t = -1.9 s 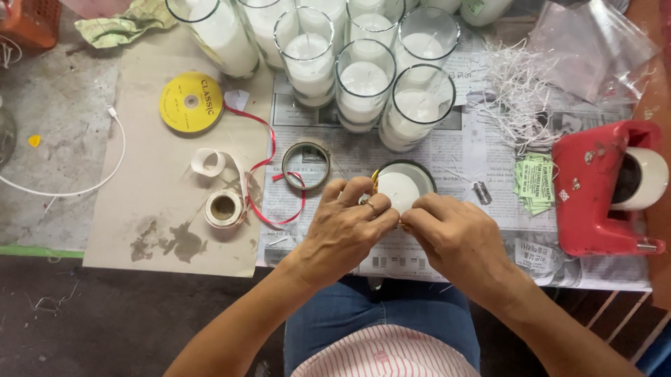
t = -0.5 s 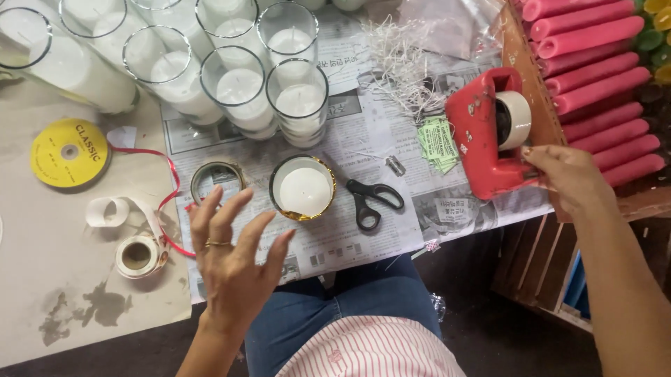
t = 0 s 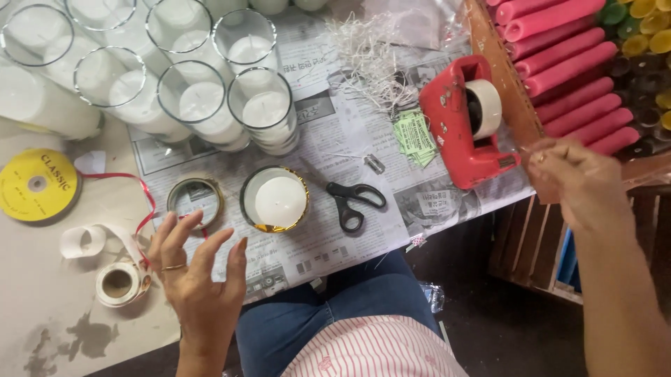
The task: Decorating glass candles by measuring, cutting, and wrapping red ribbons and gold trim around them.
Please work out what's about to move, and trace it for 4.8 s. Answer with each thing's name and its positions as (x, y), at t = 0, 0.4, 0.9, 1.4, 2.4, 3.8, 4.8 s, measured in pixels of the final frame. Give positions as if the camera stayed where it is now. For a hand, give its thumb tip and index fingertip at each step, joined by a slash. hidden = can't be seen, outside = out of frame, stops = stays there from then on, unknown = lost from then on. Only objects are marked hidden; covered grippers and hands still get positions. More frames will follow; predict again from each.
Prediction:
strip of clear tape: (523, 155) (496, 190) (481, 202) (460, 205) (301, 258) (283, 235) (286, 220)
left hand: (237, 239)/(231, 234) (240, 236)/(233, 230) (259, 232)/(255, 228) (285, 241)/(236, 183) (298, 271)/(278, 253) (259, 240)/(252, 239) (257, 223)/(246, 223)
right hand: (535, 161)/(535, 162) (510, 185)/(509, 185) (497, 186)/(496, 184) (473, 200)/(472, 200) (307, 243)/(307, 261) (305, 228)/(308, 228) (311, 210)/(323, 191)

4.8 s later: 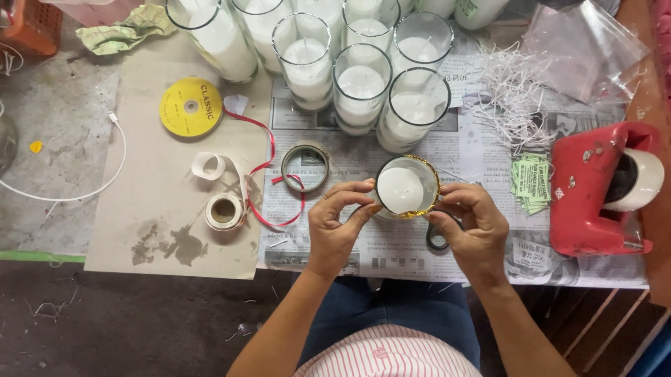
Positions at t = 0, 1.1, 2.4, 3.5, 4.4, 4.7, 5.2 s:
strip of clear tape: hidden hidden hidden (543, 257) (418, 241) (419, 246) (416, 241)
left hand: (381, 205)/(373, 202) (401, 208)/(391, 213) (384, 217)/(380, 211) (408, 222)/(385, 150) (407, 244)/(402, 235) (405, 249)/(402, 250) (398, 244)/(395, 242)
right hand: (428, 213)/(446, 200) (415, 213)/(416, 218) (633, 221)/(634, 223) (566, 272)/(562, 274) (435, 238)/(426, 247) (464, 216)/(445, 215) (434, 246)/(432, 241)

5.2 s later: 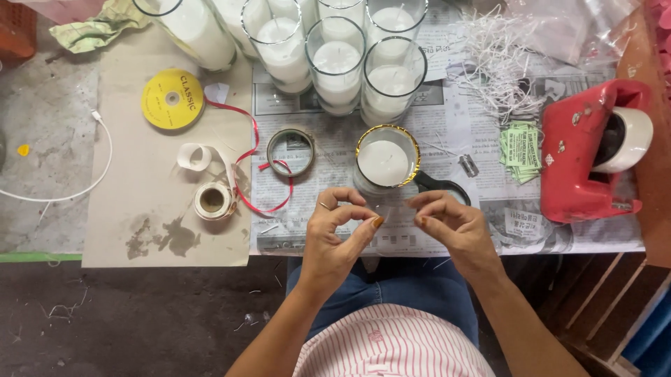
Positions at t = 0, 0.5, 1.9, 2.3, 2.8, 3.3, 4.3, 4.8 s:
strip of clear tape: (398, 218) (396, 191) hidden hidden hidden hidden hidden hidden
strip of clear tape: hidden hidden hidden hidden hidden hidden (558, 246) (502, 241)
left hand: (378, 221)/(375, 220) (371, 197)/(365, 194) (358, 189)/(356, 187) (376, 181)/(389, 179) (387, 177)/(380, 183) (336, 189)/(336, 177) (330, 192)/(330, 183) (396, 195)/(375, 135)
right hand: (419, 222)/(417, 218) (421, 192)/(422, 191) (421, 192)/(424, 193) (400, 179)/(392, 176) (400, 177)/(398, 179) (642, 206)/(637, 202) (580, 233)/(575, 236) (518, 233)/(503, 232)

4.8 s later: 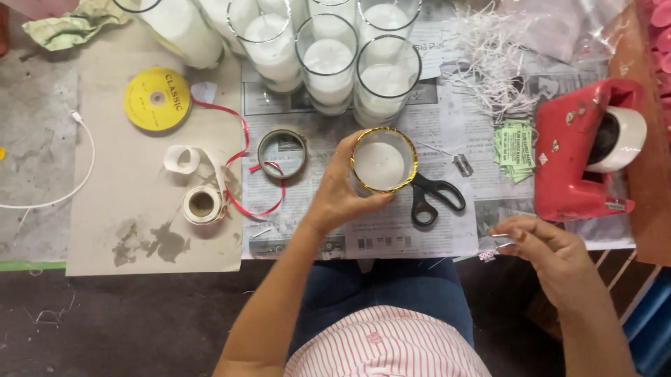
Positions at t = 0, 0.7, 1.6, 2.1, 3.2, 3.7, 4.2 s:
strip of clear tape: (497, 240) (383, 225) (376, 199) (377, 192) hidden hidden hidden
left hand: (390, 196)/(369, 135) (372, 229)/(366, 227) (359, 196)/(355, 193) (360, 188)/(354, 185) (365, 195)/(364, 194) (374, 177)/(376, 185) (356, 197)/(349, 173)
right hand: (513, 232)/(498, 231) (395, 214)/(383, 225) (390, 201)/(395, 200) (390, 193)/(395, 193) (403, 204)/(405, 205) (390, 186)/(391, 189) (453, 188)/(454, 174)

